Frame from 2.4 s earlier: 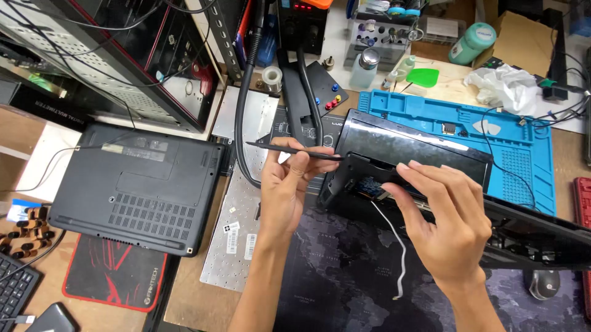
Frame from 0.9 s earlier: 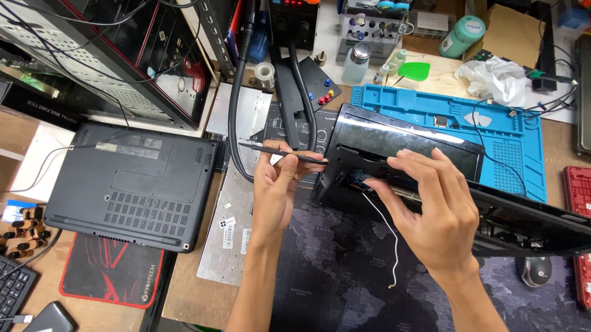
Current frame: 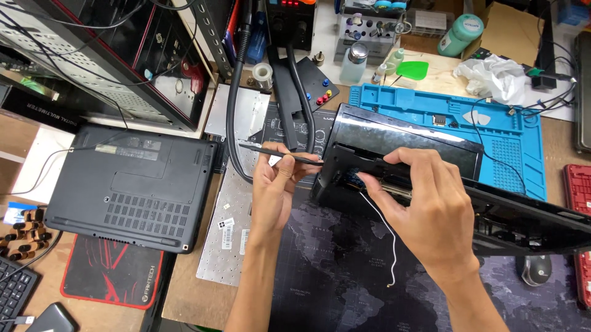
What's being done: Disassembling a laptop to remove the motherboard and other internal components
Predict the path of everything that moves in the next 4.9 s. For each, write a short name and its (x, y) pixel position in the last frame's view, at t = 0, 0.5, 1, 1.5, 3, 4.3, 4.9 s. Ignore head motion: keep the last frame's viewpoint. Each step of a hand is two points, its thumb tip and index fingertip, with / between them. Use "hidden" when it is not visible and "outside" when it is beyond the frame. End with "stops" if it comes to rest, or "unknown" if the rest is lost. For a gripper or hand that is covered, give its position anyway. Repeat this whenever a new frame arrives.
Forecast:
black plastic spudger: (281, 154) (279, 162) (279, 164) (280, 164) (283, 174) (281, 174) (283, 153)
left hand: (290, 157)/(286, 154) (294, 161)/(289, 161) (296, 163)/(292, 164) (296, 166)/(292, 167) (295, 169)/(291, 173) (301, 168)/(296, 170) (298, 157)/(295, 155)

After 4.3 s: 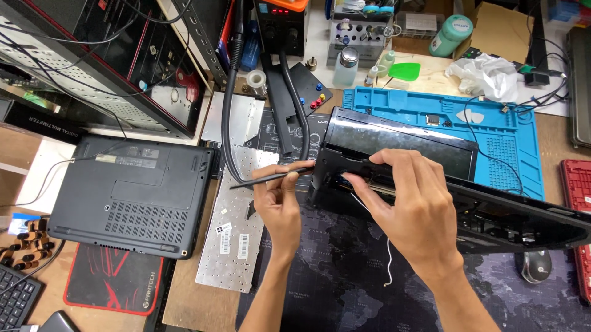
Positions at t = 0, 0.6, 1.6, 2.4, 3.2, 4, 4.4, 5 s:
black plastic spudger: (272, 177) (274, 157) (283, 148) (276, 165) (275, 167) (294, 155) (291, 167) (276, 181)
left hand: (291, 170)/(286, 172) (289, 160)/(287, 158) (300, 156)/(295, 154) (284, 167)/(282, 166) (284, 169)/(282, 168) (300, 159)/(297, 155) (293, 166)/(290, 163) (287, 178)/(283, 180)

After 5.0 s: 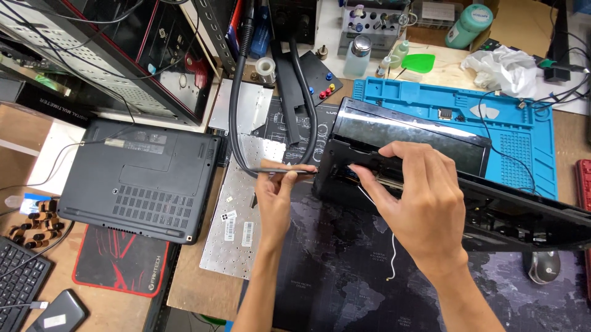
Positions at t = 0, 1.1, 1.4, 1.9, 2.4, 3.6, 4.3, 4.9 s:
black plastic spudger: (282, 171) (289, 143) (340, 61) hidden hidden hidden hidden hidden
Acer laptop (screen and base): (430, 182) (438, 185) (441, 180) (442, 177) (442, 178) (442, 184) (403, 216) (397, 213)
gray palmrest cover with touchpad: hidden hidden hidden hidden hidden hidden (406, 258) (391, 268)
left hand: (293, 168)/(289, 170) (290, 133)/(300, 134) (319, 80)/(330, 58) (374, 26)/(378, 19) (376, 12)/(377, 10) (376, 174)/(379, 156) (341, 284)/(329, 270) (281, 281)/(293, 261)
right hand: (355, 166)/(389, 156) (355, 175)/(385, 162) (360, 172)/(388, 162) (366, 165)/(391, 156) (370, 165)/(392, 156) (407, 213)/(404, 167) (513, 147)/(506, 141) (544, 154)/(536, 141)

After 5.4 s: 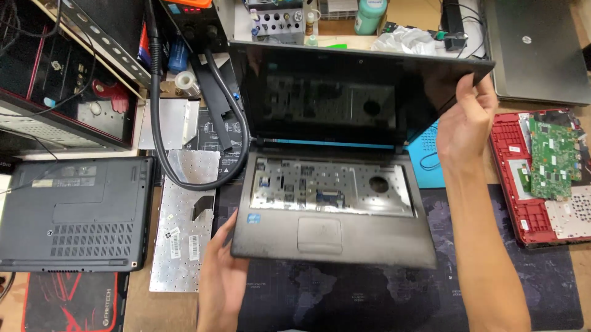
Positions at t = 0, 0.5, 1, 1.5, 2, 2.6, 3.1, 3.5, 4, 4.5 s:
Acer laptop (screen and base): (330, 149) (327, 123) (327, 122) (329, 122) (329, 122) (327, 117) (327, 118) (329, 118) stops
gray palmrest cover with touchpad: (331, 203) (327, 171) stops
left hand: (222, 229)/(240, 209) (265, 193)/(250, 182) (266, 193)/(246, 176) (333, 191)/(324, 176) (381, 154)/(373, 137) (243, 68)/(237, 98) (244, 57)/(250, 78) (368, 176)/(362, 165) (381, 173)/(368, 161) (386, 166)/(369, 158)
right hand: (464, 76)/(462, 58) (446, 60)/(447, 41) (446, 66)/(444, 48) (404, 166)/(410, 156) (399, 171)/(415, 156) (324, 212)/(337, 170) (323, 211)/(337, 172) (396, 170)/(404, 157) (402, 164)/(403, 158) (408, 168)/(409, 151)

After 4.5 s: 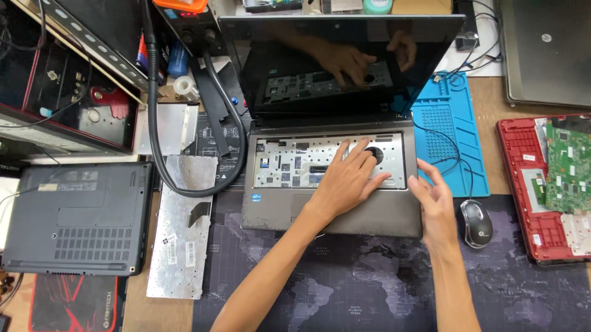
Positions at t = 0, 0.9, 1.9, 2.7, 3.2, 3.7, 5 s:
Acer laptop (screen and base): (332, 122) (334, 120) (331, 119) (319, 118) (321, 124) (324, 126) (357, 119)
gray palmrest cover with touchpad: (331, 179) (334, 181) (332, 179) (318, 187) (313, 188) (319, 192) (329, 234)
left hand: (388, 176)/(371, 167) (242, 186)/(235, 176) (255, 205)/(240, 186) (291, 234)/(291, 213) (283, 233)/(285, 205) (288, 232)/(296, 223) (273, 253)/(286, 248)
right hand: (412, 179)/(414, 160) (437, 197)/(419, 166) (421, 197)/(405, 175) (411, 199)/(406, 182) (407, 158)/(409, 148) (348, 59)/(361, 8) (417, 63)/(416, 57)

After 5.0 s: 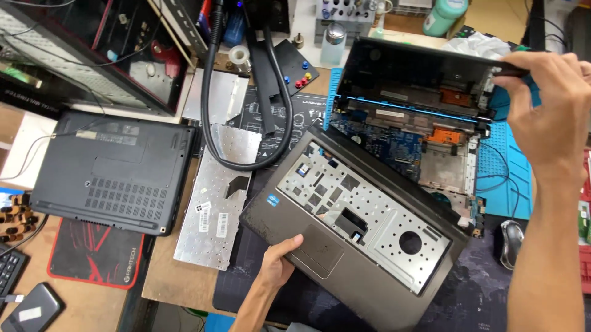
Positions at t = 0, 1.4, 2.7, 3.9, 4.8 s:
gray palmrest cover with touchpad: (356, 229) (359, 196) (368, 195) stops
left hand: (300, 238)/(311, 235) (329, 233)/(333, 209) (315, 238)/(323, 251) (382, 189)/(385, 172) (379, 187)/(382, 172)
right hand: (502, 69)/(504, 62) (443, 203)/(451, 198) (415, 197)/(438, 178) (480, 156)/(486, 136) (475, 137)/(481, 139)

